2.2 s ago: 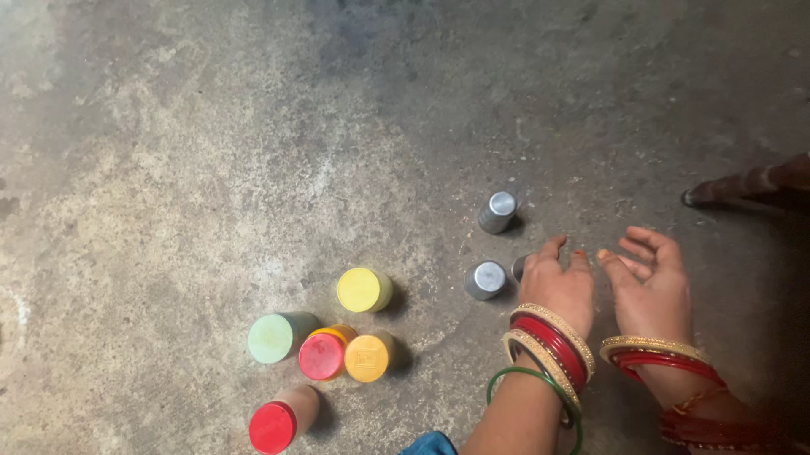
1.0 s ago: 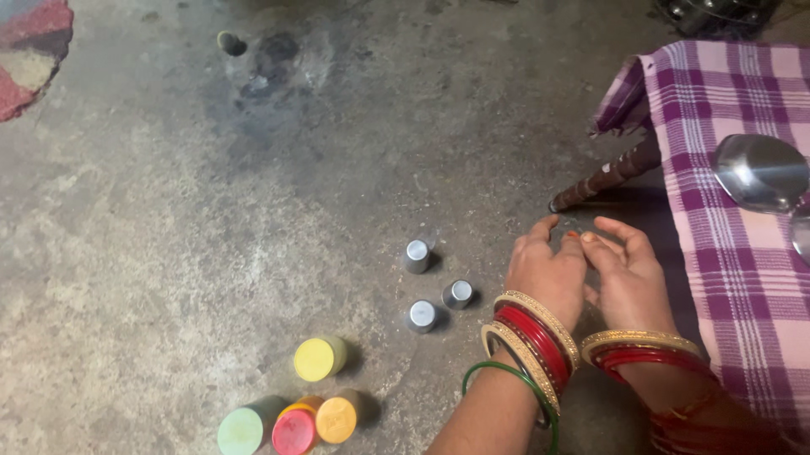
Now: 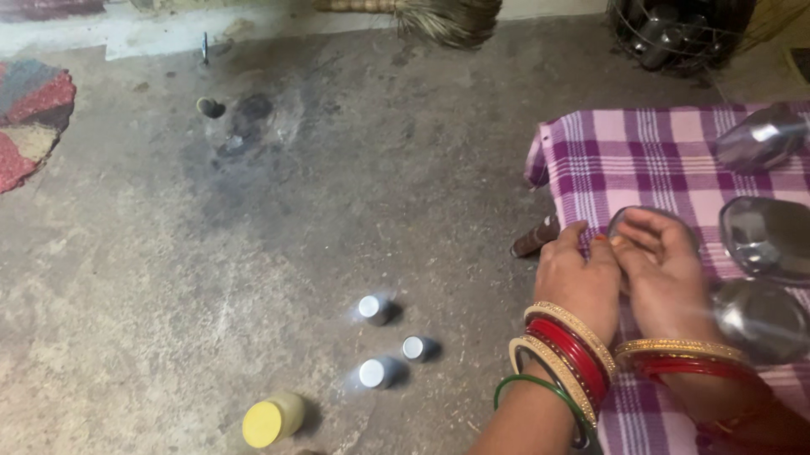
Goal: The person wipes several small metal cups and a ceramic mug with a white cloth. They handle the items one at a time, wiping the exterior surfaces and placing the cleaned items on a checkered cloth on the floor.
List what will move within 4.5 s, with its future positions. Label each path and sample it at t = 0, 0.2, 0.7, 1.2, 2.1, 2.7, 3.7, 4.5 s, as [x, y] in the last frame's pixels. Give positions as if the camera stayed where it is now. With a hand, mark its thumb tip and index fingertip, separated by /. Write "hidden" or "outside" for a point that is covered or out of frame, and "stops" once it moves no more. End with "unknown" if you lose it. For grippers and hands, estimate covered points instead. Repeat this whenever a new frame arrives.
small steel cup with handle: [759, 139] [759, 139] [759, 139] [759, 139] [755, 135] [696, 140] [465, 212] [443, 291]
left hand: [599, 237]/[577, 225] [648, 221]/[619, 208] [702, 203]/[665, 183] [754, 160]/[706, 143] [767, 148]/[704, 135] [705, 157]/[654, 138] [473, 223]/[453, 208] [453, 305]/[435, 291]
right hand: [621, 237]/[628, 212] [666, 226]/[680, 198] [715, 211]/[766, 175] [730, 174]/[786, 142] [738, 161]/[759, 131] [667, 182]/[709, 136] [476, 233]/[497, 193] [459, 310]/[473, 273]

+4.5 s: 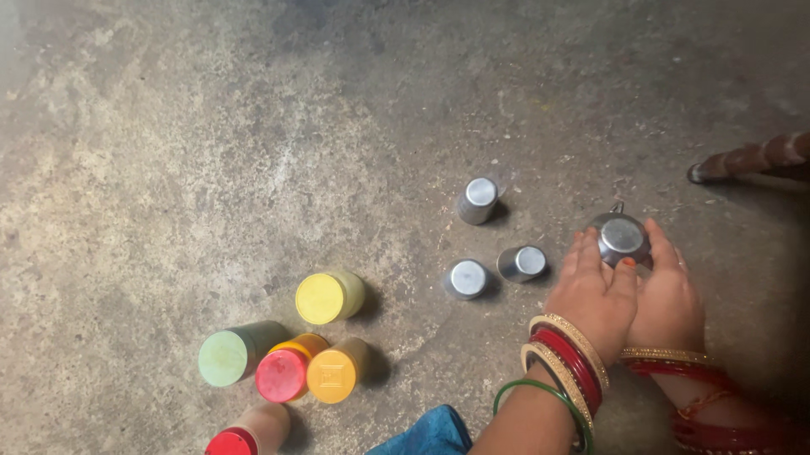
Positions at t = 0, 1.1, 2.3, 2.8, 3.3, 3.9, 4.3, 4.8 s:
small steel cup with handle: [619, 239] [569, 257] [577, 257] [569, 272] stops
left hand: [627, 264]/[585, 228] [582, 272]/[552, 244] [593, 258]/[560, 240] [589, 222]/[559, 212] [634, 174]/[592, 165] [805, 164]/[716, 136] outside outside
right hand: [611, 265]/[656, 217] [589, 263]/[594, 250] [602, 263]/[610, 245] [599, 246]/[629, 227] [655, 192]/[685, 166] [806, 177]/outside outside outside

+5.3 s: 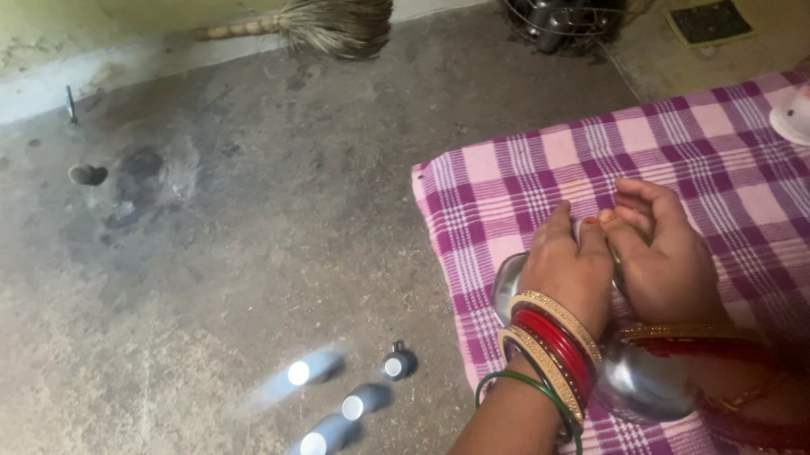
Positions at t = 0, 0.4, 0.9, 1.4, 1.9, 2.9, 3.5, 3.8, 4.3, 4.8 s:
rounded steel cup with handle: hidden outside outside outside outside [809, 161] [707, 145] [648, 146] [525, 165] [397, 228]
left hand: [587, 221]/[558, 207] [642, 202]/[607, 190] [732, 177]/[690, 175] [795, 172]/[746, 163] outside/[785, 167] [783, 178]/[767, 142] [680, 174]/[649, 140] [624, 181]/[591, 144] [510, 206]/[480, 170] [388, 269]/[365, 237]
right hand: [609, 220]/[624, 192] [659, 205]/[672, 178] [743, 197]/[793, 162] [796, 194]/outside [788, 193]/outside [755, 186]/outside [667, 178]/[744, 123] [616, 176]/[681, 113] [511, 193]/[556, 124] [399, 254]/[420, 190]

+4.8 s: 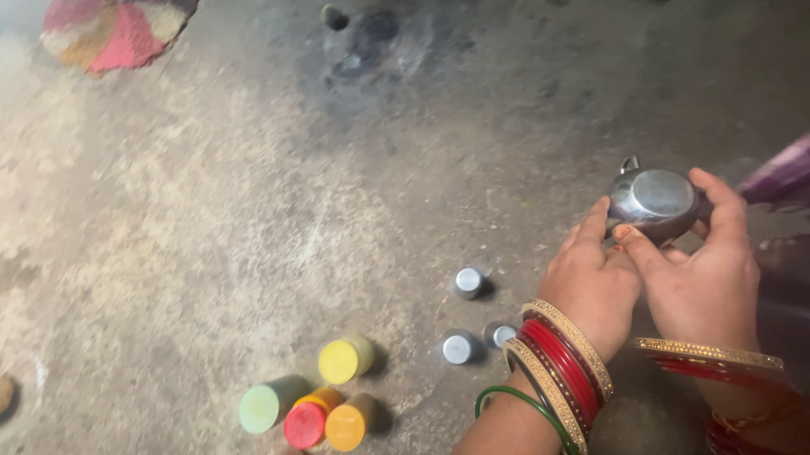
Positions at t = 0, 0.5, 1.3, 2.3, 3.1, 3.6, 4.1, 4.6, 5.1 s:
rounded steel cup with handle: [654, 205] [503, 221] [397, 268] [373, 256] [390, 252] [381, 261] [378, 273] stops
left hand: [624, 243]/[594, 198] [483, 259]/[467, 221] [381, 301]/[373, 277] [364, 275]/[359, 261] [382, 257]/[377, 256] [384, 264]/[378, 264] [359, 257]/[357, 254] [355, 251]/[355, 242] [411, 254]/[407, 237]
right hand: [624, 233]/[699, 174] [496, 248]/[544, 195] [402, 292]/[429, 243] [376, 270]/[388, 237] [400, 254]/[404, 236] [403, 261]/[406, 240] [384, 252]/[393, 236] [382, 240]/[393, 225] [439, 243]/[449, 226]

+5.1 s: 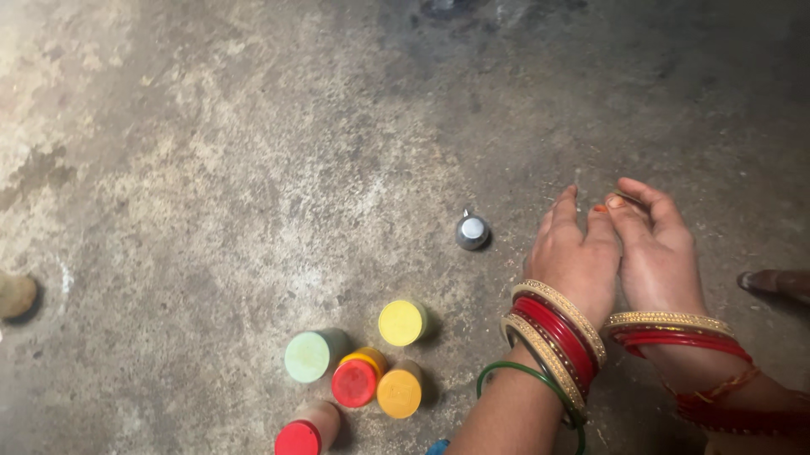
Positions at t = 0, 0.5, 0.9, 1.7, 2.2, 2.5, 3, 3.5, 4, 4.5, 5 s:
left hand: [599, 204]/[566, 185] [748, 207]/[684, 181] outside outside outside outside outside outside outside outside outside
right hand: [615, 199]/[618, 181] [757, 206]/[752, 188] outside outside outside outside outside outside outside outside outside

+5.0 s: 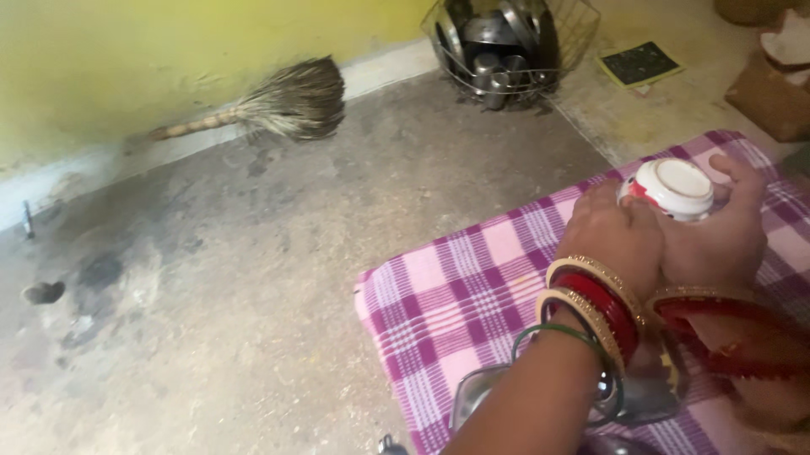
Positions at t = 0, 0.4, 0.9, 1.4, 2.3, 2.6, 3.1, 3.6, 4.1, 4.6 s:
white ceramic mug with red pattern: [668, 192] [586, 238] [435, 297] [317, 351] outside outside outside outside outside outside
left hand: [634, 199]/[608, 186] [546, 253]/[533, 231] [401, 315]/[398, 287] [291, 375]/[300, 347] outside outside outside outside outside outside
right hand: [634, 202]/[715, 161] [564, 243]/[634, 194] [433, 289]/[483, 236] [333, 346]/[367, 278] [220, 449]/[269, 363] outside/[285, 389] outside/[303, 410] outside/[289, 446] outside outside

